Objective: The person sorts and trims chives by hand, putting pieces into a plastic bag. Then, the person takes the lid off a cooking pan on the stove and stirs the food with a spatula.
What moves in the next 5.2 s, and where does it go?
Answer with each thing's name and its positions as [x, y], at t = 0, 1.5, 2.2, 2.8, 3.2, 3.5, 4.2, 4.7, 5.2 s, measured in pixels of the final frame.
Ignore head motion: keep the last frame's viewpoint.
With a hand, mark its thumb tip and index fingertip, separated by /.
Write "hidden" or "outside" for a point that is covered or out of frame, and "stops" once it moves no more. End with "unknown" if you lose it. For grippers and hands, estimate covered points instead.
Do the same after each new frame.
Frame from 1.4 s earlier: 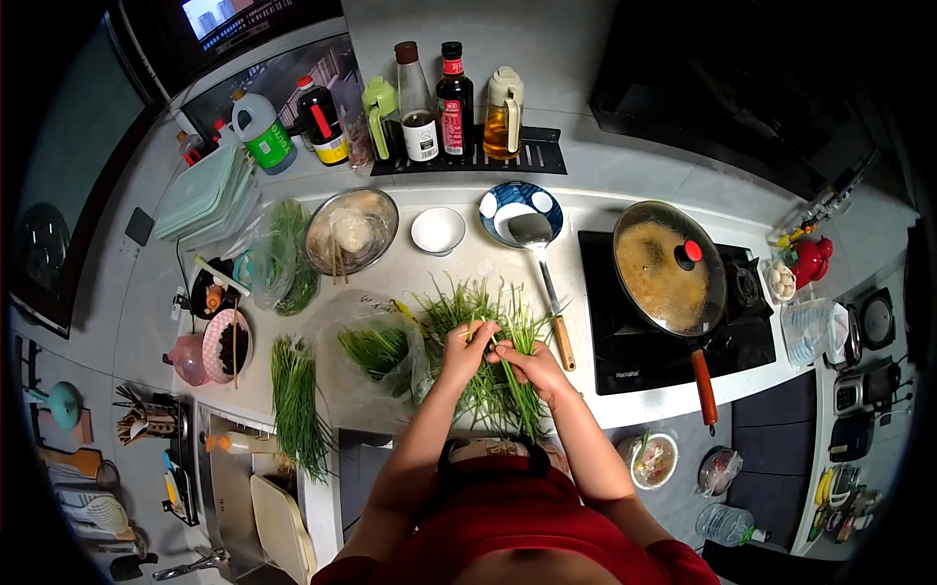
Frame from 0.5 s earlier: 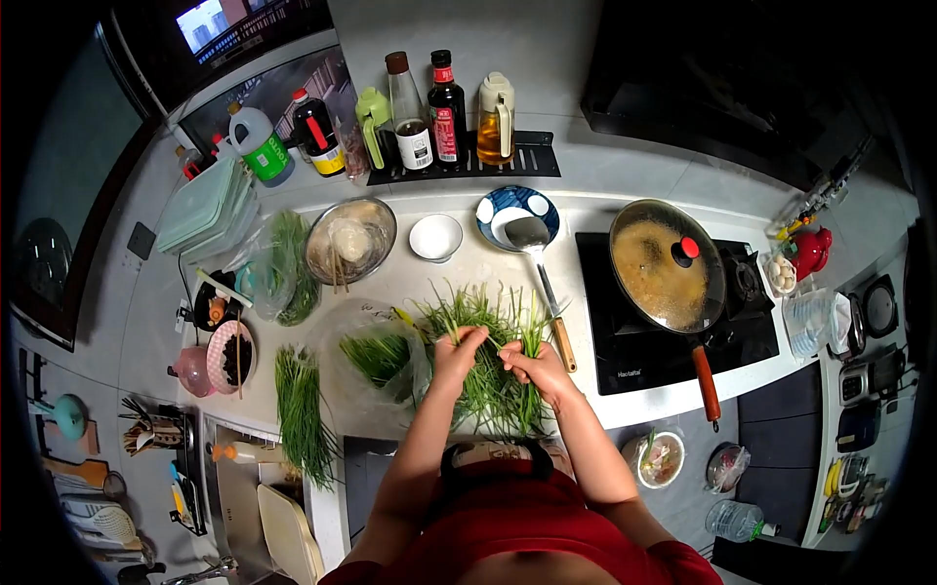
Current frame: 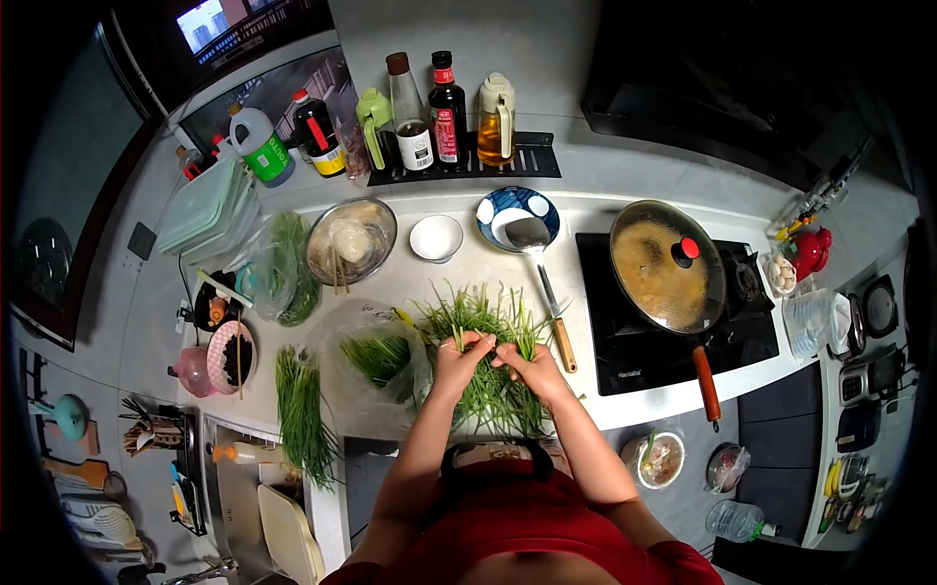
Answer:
left hand: [492, 337]/[491, 342] [497, 336]/[501, 340] [479, 333]/[480, 338] [473, 333]/[465, 336] [497, 344]/[499, 345] [495, 340]/[493, 343] [462, 326]/[452, 326] [495, 336]/[497, 342] [482, 334]/[489, 338]
right hand: [501, 353]/[498, 356] [514, 346]/[502, 351] [530, 336]/[513, 340] [505, 353]/[503, 359] [508, 349]/[499, 358] [504, 353]/[501, 359] [508, 356]/[503, 363] [500, 367]/[492, 366] [512, 348]/[502, 355]

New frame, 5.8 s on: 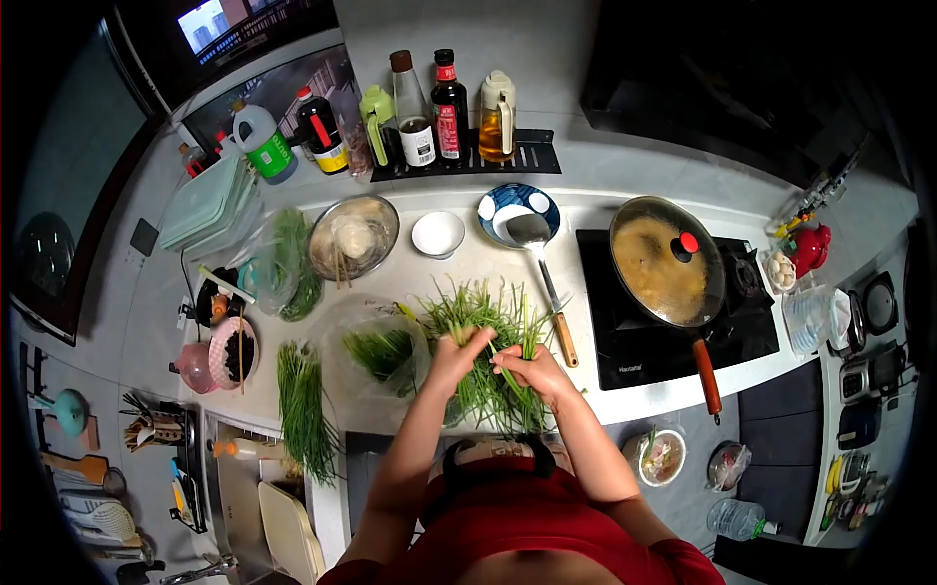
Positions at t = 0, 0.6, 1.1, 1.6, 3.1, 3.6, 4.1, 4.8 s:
left hand: [487, 327]/[489, 336] [488, 325]/[496, 327] [495, 336]/[493, 337] [449, 312]/[439, 315] [501, 328]/[500, 336] [498, 328]/[494, 330] [488, 333]/[482, 336] [460, 317]/[454, 314]
right hand: [499, 357]/[494, 359] [519, 341]/[496, 354] [511, 342]/[503, 344] [523, 348]/[512, 361] [503, 349]/[489, 360] [506, 348]/[505, 350] [509, 350]/[509, 351] [513, 353]/[508, 357]

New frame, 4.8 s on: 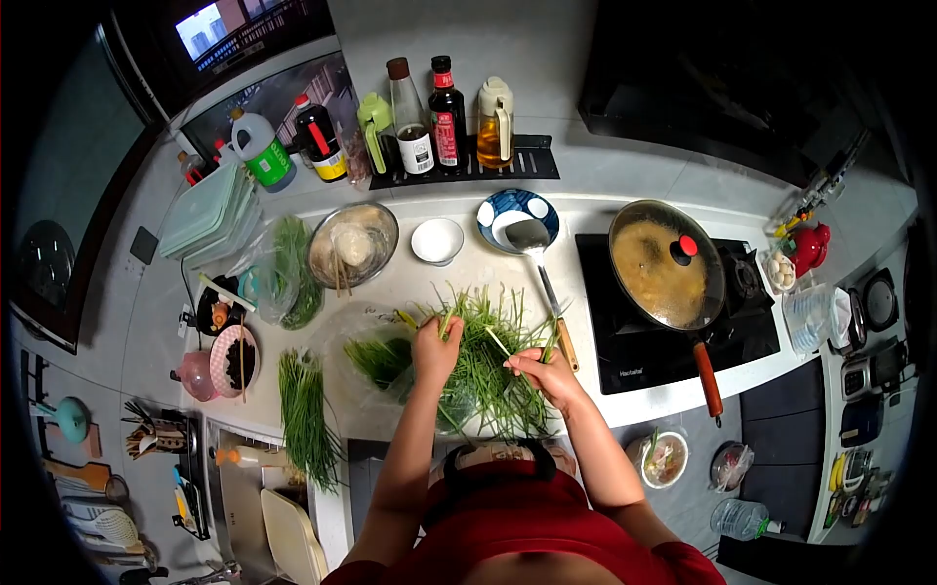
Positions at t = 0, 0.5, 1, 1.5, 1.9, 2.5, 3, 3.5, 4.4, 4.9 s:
bunch of green chives: [498, 369] [489, 369] [490, 372] [499, 372] [490, 371] [489, 371] [486, 369] [478, 364] [470, 366] [488, 372]
left hand: [460, 324]/[454, 321] [475, 325]/[471, 331] [482, 330]/[485, 336] [518, 344]/[513, 350] [492, 331]/[492, 339] [498, 333]/[500, 348] [489, 324]/[489, 329] [464, 316]/[470, 326] [466, 315]/[466, 322] [496, 341]/[496, 343]
right hand: [513, 360]/[509, 364] [506, 363]/[502, 364] [511, 355]/[503, 363] [507, 365]/[500, 369] [516, 350]/[510, 356] [506, 351]/[497, 359] [499, 355]/[489, 359] [527, 333]/[513, 346] [508, 344]/[500, 361] [503, 348]/[497, 354]

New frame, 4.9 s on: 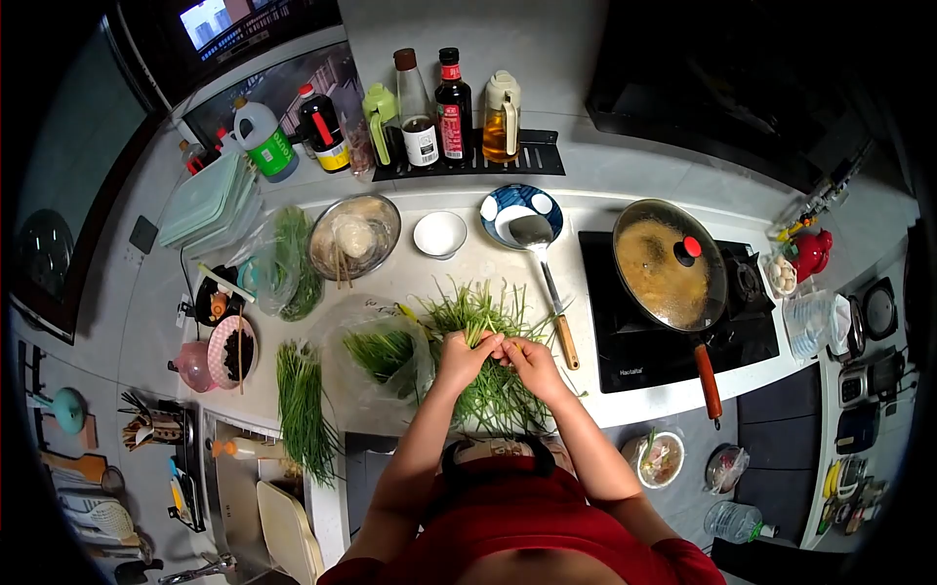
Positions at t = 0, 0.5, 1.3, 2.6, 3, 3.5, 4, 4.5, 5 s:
bunch of green chives: [489, 369] [480, 364] [486, 365] [480, 373] [488, 370] [537, 343] [550, 336] [554, 336] [546, 338]
left hand: [499, 337]/[498, 339] [483, 334]/[476, 337] [496, 333]/[494, 336] [451, 320]/[458, 332] [479, 311]/[490, 318] [502, 338]/[498, 336] [542, 368]/[536, 359] [534, 364]/[530, 365] [461, 348]/[457, 344]
right hand: [506, 344]/[499, 350] [515, 347]/[513, 350] [510, 345]/[502, 356] [516, 326]/[523, 318] [475, 362]/[468, 374] [551, 312]/[531, 313] [559, 312]/[542, 311] [561, 314]/[550, 324] [574, 310]/[566, 318]

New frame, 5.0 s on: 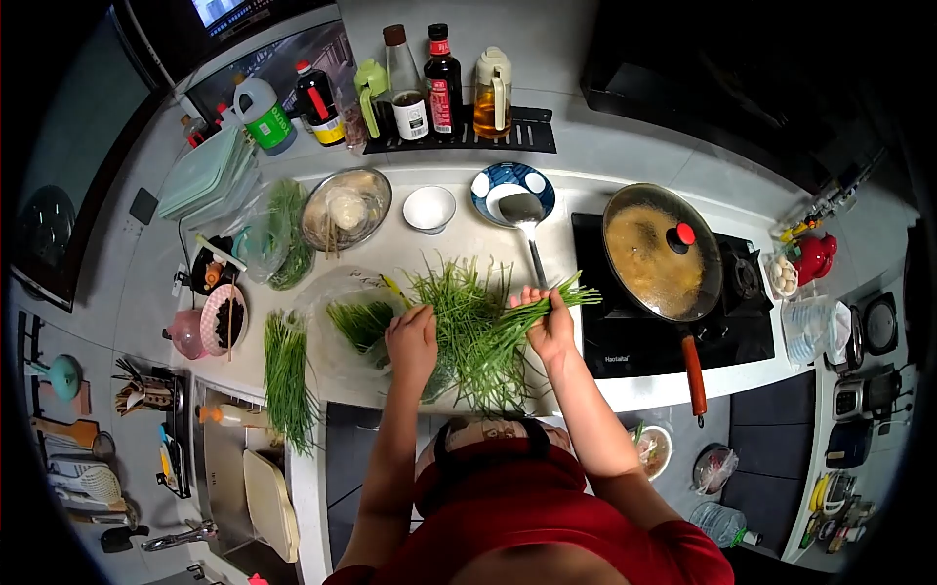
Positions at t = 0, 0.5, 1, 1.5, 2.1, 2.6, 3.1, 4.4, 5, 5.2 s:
bunch of green chives: [524, 316] [511, 319] [502, 333] [501, 322] [495, 328] [495, 335] [501, 324] stops
left hand: [436, 320]/[433, 316] [488, 342]/[481, 339] [429, 330]/[428, 330] [442, 333]/[440, 333] [459, 359]/[462, 352] [450, 347]/[446, 348] [435, 328]/[427, 324] [432, 308]/[432, 302] [475, 333]/[477, 328] [474, 328]/[474, 326]
right hand: [555, 289]/[545, 296] [535, 294]/[524, 302] [527, 303]/[515, 318] [522, 299]/[516, 304] [523, 305]/[518, 309] [518, 308]/[505, 323] [516, 299]/[505, 307] [521, 297]/[508, 303] [529, 288]/[520, 299] [512, 293]/[496, 301]

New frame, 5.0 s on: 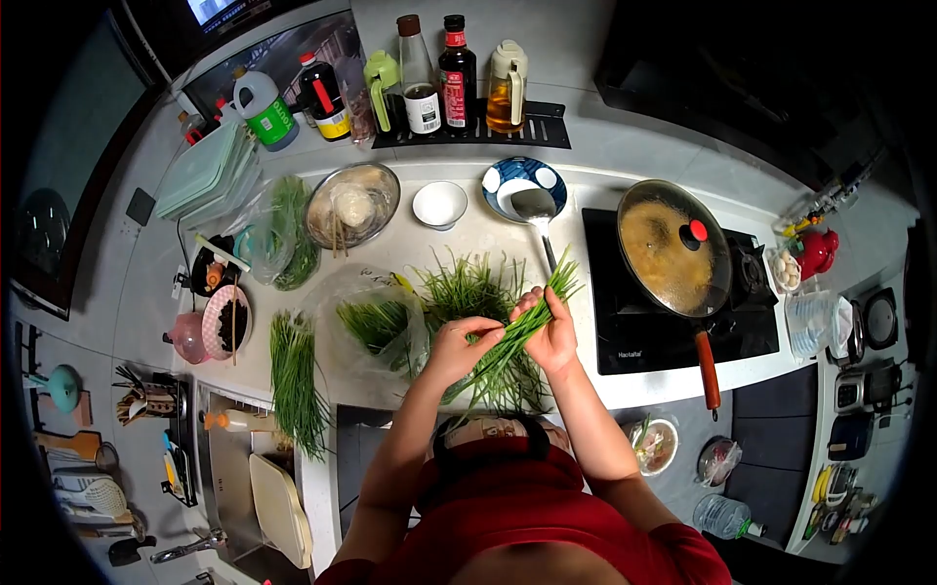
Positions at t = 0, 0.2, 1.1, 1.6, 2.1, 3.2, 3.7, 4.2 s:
bunch of green chives: [521, 328] [523, 323] [558, 319] [549, 322] [544, 325] [553, 320] [554, 322] [575, 315]
left hand: [499, 332]/[499, 327] [497, 328]/[496, 325] [363, 292]/[369, 298] [460, 310]/[458, 303] [497, 334]/[509, 329] [464, 326]/[463, 322] [520, 364]/[517, 354] [474, 318]/[470, 319]
right hand: [552, 287]/[544, 298] [535, 291]/[518, 300] [548, 299]/[543, 310] [576, 276]/[575, 301] [576, 278]/[575, 309] [594, 281]/[588, 309] [596, 283]/[587, 309] [614, 276]/[605, 302]

